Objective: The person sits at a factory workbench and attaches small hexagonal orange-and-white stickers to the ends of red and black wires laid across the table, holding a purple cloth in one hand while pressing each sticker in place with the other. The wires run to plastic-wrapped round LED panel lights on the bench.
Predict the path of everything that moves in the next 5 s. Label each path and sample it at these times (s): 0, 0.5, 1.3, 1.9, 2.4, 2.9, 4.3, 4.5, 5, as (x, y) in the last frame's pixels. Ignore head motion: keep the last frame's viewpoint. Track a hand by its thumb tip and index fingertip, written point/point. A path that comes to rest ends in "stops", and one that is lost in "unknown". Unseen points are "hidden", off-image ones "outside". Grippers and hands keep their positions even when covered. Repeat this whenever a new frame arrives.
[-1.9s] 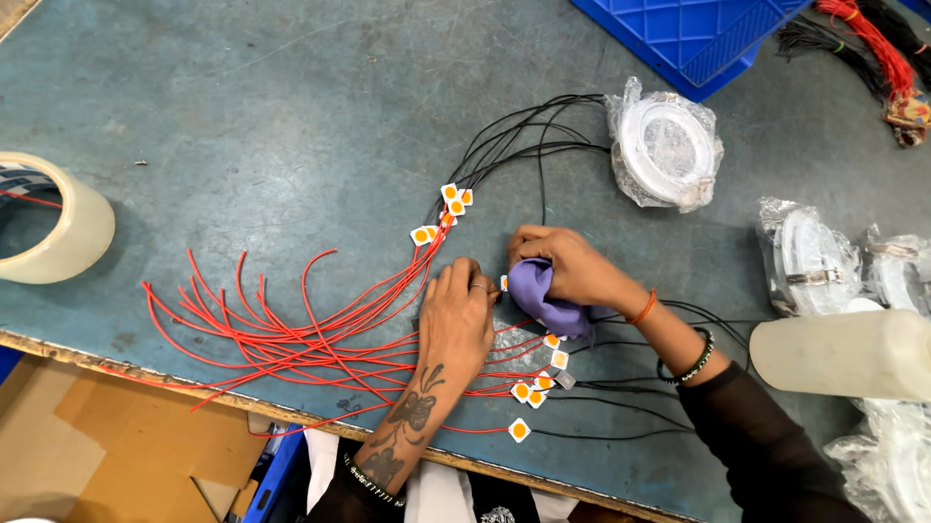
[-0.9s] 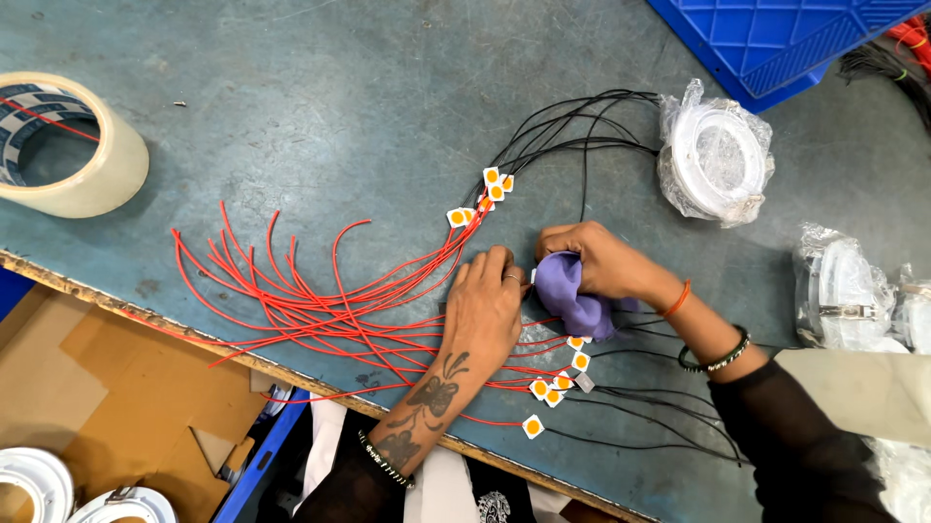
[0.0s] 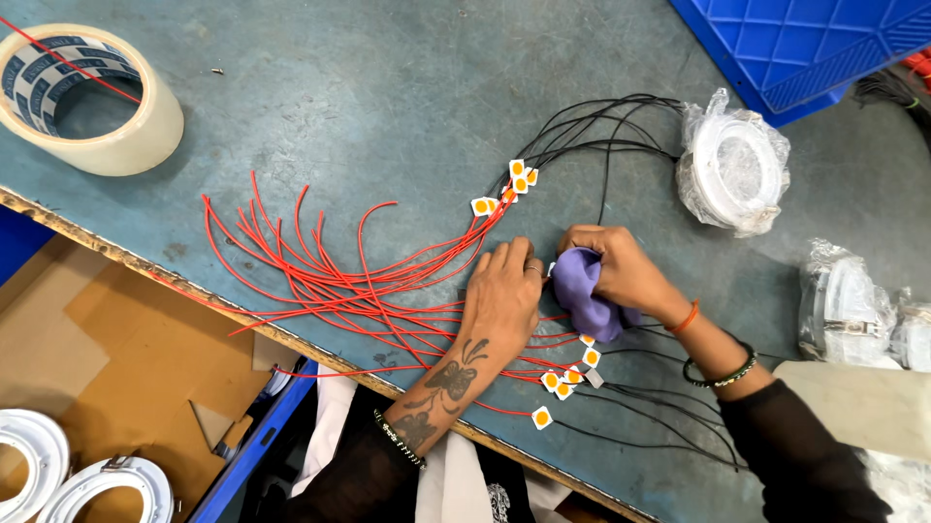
purple cloth: (583, 293) (585, 289) (582, 285) (573, 285) (561, 290) stops
orange-and-white LED chip with red and black wires: (550, 270) (553, 265) (548, 270) (541, 270) (530, 265) (523, 270) stops
left hand: (530, 285)/(533, 272) (530, 277)/(532, 266) (530, 281)/(528, 275) (522, 278)/(523, 268) (510, 277)/(512, 269) (502, 285)/(505, 276) stops
right hand: (572, 276)/(568, 262) (573, 278)/(568, 261) (582, 269)/(573, 256) (576, 272)/(569, 250) (555, 279)/(544, 258) (543, 274)/(541, 257) stops

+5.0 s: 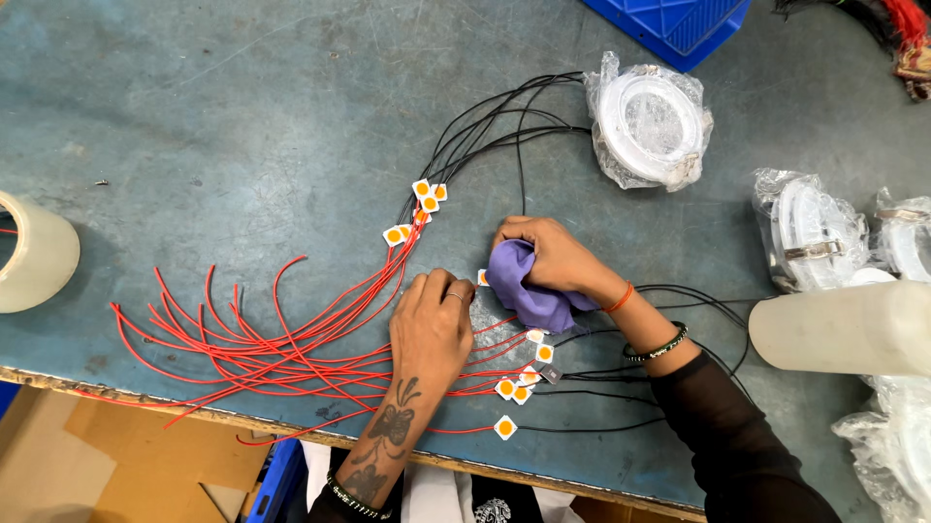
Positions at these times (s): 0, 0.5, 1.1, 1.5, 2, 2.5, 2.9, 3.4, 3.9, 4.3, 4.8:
purple cloth: (525, 288) (522, 288) (521, 286) (539, 273) (601, 256) (638, 257) stops
orange-and-white LED chip with red and black wires: (483, 278) (483, 277) (484, 279) (505, 284) (503, 283) (497, 282) (495, 283) (489, 231) (533, 175) (576, 162) (589, 159)
left hand: (462, 303)/(468, 290) (468, 294)/(463, 284) (473, 292)/(469, 283) (473, 286)/(468, 280) (468, 284)/(463, 280) (461, 283)/(456, 279) (455, 281)/(451, 277) (451, 270)/(444, 268) (471, 200)/(457, 181) (558, 176)/(538, 160) (578, 173)/(554, 154)
right hand: (505, 273)/(500, 257) (508, 272)/(501, 255) (510, 268)/(504, 249) (540, 252)/(519, 237) (607, 264)/(587, 212) (516, 271)/(497, 261) (518, 282)/(509, 271) (499, 243)/(497, 226) (523, 197)/(511, 192) (556, 189)/(544, 178) (565, 183)/(555, 172)

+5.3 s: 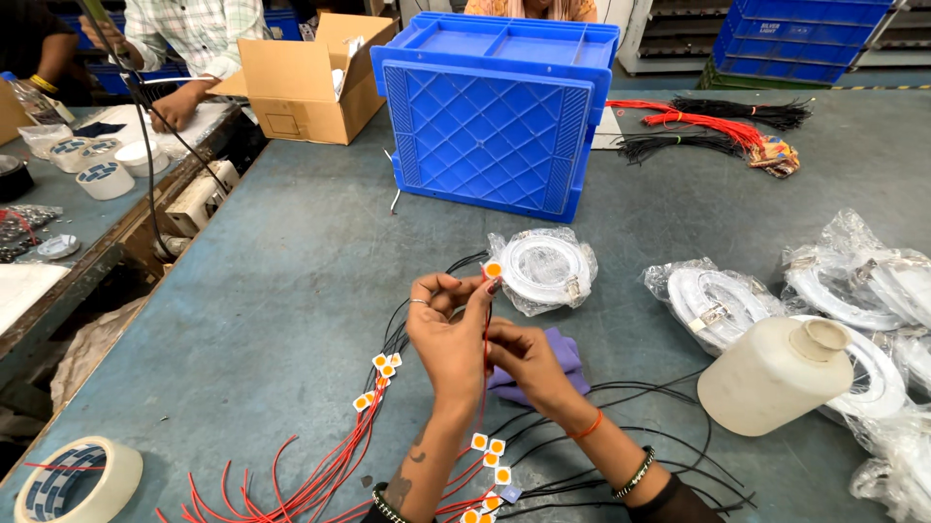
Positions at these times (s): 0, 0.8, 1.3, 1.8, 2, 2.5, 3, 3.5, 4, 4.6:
orange-and-white LED chip with red and black wires: (493, 269) (446, 226) (419, 203) (416, 199) (423, 200) (589, 175) (670, 130) (604, 182) (611, 164) (610, 167)
left hand: (487, 285)/(457, 283) (448, 242)/(415, 245) (421, 215)/(387, 222) (420, 212)/(387, 217) (428, 211)/(396, 212) (458, 283)/(456, 288) (473, 321)/(472, 323) (464, 348)/(462, 349) (469, 342)/(467, 343) (485, 302)/(481, 301)
right hand: (483, 349)/(471, 345) (497, 347)/(466, 356) (528, 360)/(505, 356) (563, 364)/(551, 357) (572, 354)/(562, 356) (678, 263)/(665, 260) (684, 137)/(690, 143) (612, 138)/(623, 148) (633, 149)/(642, 140) (566, 250)/(565, 243)

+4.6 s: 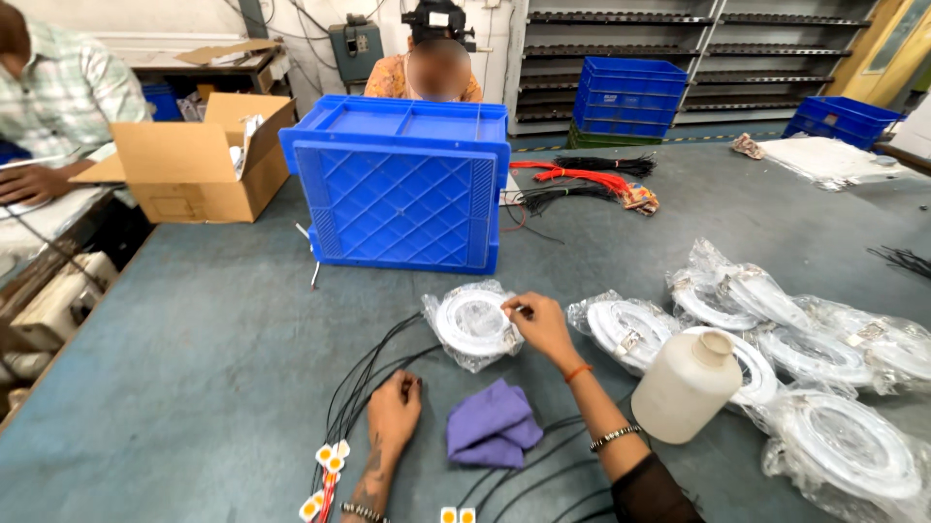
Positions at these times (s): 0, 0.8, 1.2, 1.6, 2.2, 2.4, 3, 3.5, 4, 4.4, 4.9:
purple cloth: (492, 426) (485, 429) (495, 418) (483, 405) (496, 396) (487, 416) (487, 428) (501, 399) (502, 382) (532, 403) (528, 398)
left hand: (425, 365)/(421, 365) (467, 424)/(441, 389) (472, 384)/(471, 374) (460, 376)/(458, 372) (458, 349)/(455, 352) (460, 348)/(460, 349) (473, 413)/(473, 388) (461, 371)/(468, 357) (471, 381)/(480, 359) (502, 426)/(519, 385) (500, 435)/(519, 392)
right hand: (495, 301)/(492, 294) (463, 401)/(459, 388) (486, 364)/(479, 357) (497, 365)/(494, 358) (503, 350)/(495, 351) (499, 402)/(484, 376) (516, 388)/(503, 380) (505, 372)/(499, 366) (509, 404)/(497, 382) (523, 377)/(515, 361) (528, 378)/(519, 359)

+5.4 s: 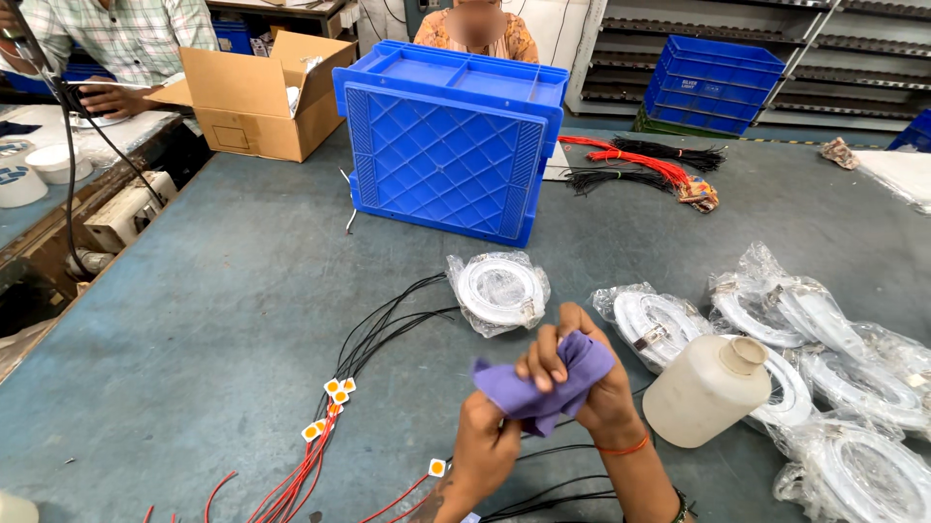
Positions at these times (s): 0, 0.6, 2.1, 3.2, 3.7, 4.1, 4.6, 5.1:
purple cloth: (541, 386) (686, 359) (714, 396) (722, 401) (720, 404) (585, 405) (471, 425) (474, 438)
left hand: (522, 409)/(540, 390) (373, 432)/(380, 414) (323, 478)/(314, 467) (307, 446)/(300, 441) (349, 423)/(340, 417) (405, 461)/(401, 452) (409, 470)/(410, 458) (411, 471)/(415, 455)
right hand: (578, 339)/(573, 342) (716, 310)/(697, 312) (777, 353)/(775, 381) (794, 375)/(798, 398) (772, 357)/(775, 373) (562, 384)/(546, 377) (451, 415)/(434, 411) (444, 441)/(449, 434)

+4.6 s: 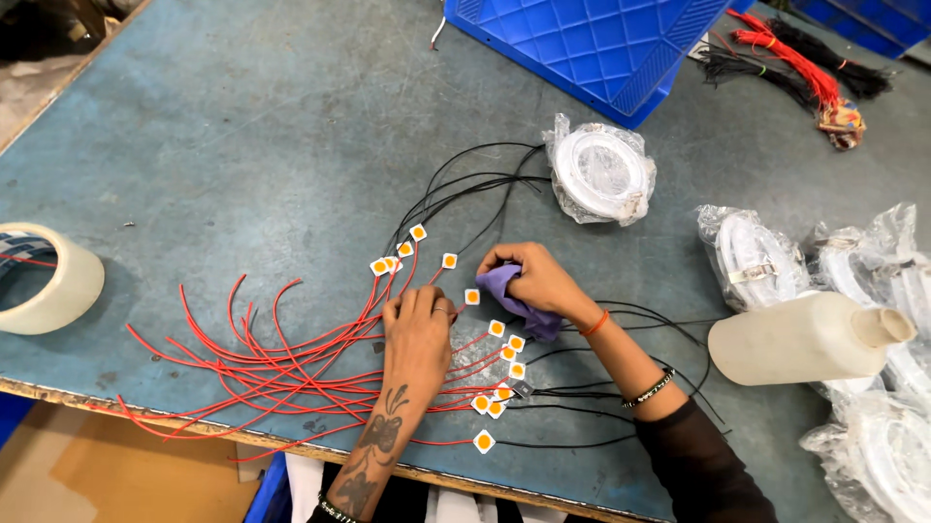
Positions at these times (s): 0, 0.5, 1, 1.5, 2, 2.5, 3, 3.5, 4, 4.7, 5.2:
purple cloth: (516, 299) (514, 311) (515, 317) (513, 316) (510, 318) (509, 316) (508, 317) (528, 297) (524, 310) (522, 316) (525, 298)
right hand: (499, 285)/(482, 276) (485, 306)/(490, 301) (494, 307)/(501, 304) (494, 307)/(500, 305) (493, 309)/(498, 305) (494, 309)/(500, 305) (490, 307)/(497, 303) (509, 281)/(498, 278) (501, 301)/(495, 298) (501, 303)/(502, 300) (507, 277)/(500, 275)

